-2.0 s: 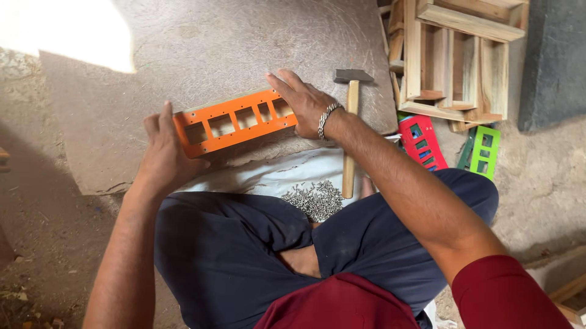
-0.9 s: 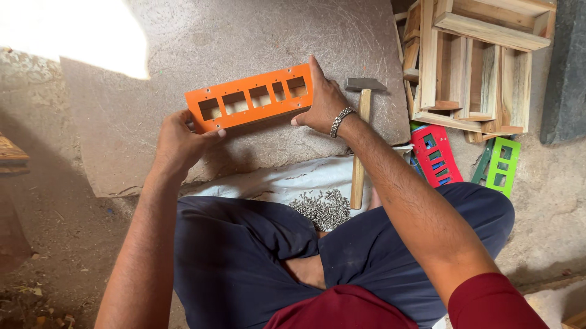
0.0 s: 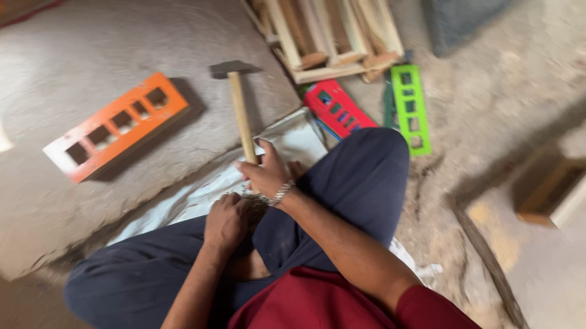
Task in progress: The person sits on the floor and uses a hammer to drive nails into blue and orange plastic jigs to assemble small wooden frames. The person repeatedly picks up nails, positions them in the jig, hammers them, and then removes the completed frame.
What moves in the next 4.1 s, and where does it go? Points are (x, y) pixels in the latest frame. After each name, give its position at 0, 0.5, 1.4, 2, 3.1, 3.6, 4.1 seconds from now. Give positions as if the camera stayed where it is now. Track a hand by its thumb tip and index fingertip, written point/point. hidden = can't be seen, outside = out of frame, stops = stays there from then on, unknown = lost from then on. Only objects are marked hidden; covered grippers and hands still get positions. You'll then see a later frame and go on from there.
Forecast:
hammer with wooden handle: (243, 123) (245, 122) (243, 124) (246, 119) (192, 103) (194, 100) (197, 105)
left hand: (246, 210)/(247, 207) (222, 188)/(220, 185) (132, 86)/(135, 86) (148, 86)/(148, 85) (150, 87)/(113, 66) (152, 87)/(106, 65) (152, 88)/(107, 65)
right hand: (239, 165)/(258, 141) (241, 160)/(248, 144) (236, 165)/(241, 150) (250, 145)/(244, 140) (217, 145)/(206, 112) (219, 144)/(210, 110) (223, 149)/(216, 116)

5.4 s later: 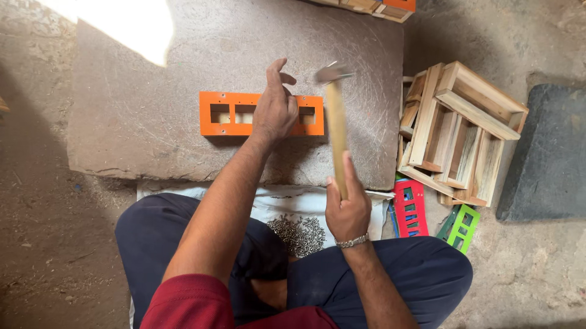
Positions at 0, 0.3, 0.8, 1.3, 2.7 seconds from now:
wooden frame with orange plastic plate: (259, 114) (259, 114) (259, 114) (276, 113) (284, 115)
hammer with wooden handle: (338, 131) (337, 133) (359, 185) (356, 183) (354, 181)
left hand: (285, 96)/(280, 59) (286, 97)/(281, 59) (270, 104)/(261, 57) (227, 139)/(228, 73) (289, 235)/(287, 232)
right hand: (330, 181)/(347, 155) (331, 177)/(349, 148) (351, 206)/(355, 186) (348, 202)/(351, 183) (345, 200)/(342, 194)

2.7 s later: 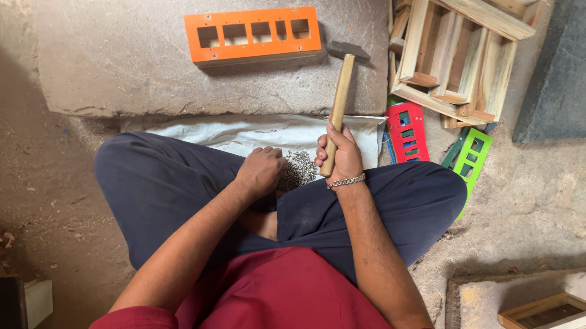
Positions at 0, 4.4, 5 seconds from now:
hammer with wooden handle: (339, 104) (294, 38) (273, 56)
right hand: (331, 125)/(328, 121) (272, 84)/(273, 49) (280, 106)/(287, 70)

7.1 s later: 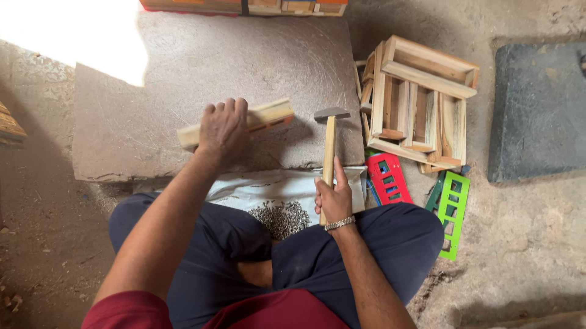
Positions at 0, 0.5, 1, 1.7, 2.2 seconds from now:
wooden frame with orange plastic plate: (238, 124) (237, 124) (235, 120) (227, 116) (227, 116)
hammer with wooden handle: (329, 163) (328, 128) (324, 153) (304, 157) (314, 164)
left hand: (248, 132)/(236, 110) (250, 117)/(244, 116) (254, 132)/(242, 109) (283, 228)/(286, 217) (290, 227)/(286, 223)
right hand: (316, 181)/(335, 158) (313, 176)/(331, 152) (312, 187)/(333, 158) (301, 189)/(315, 161) (305, 189)/(319, 164)

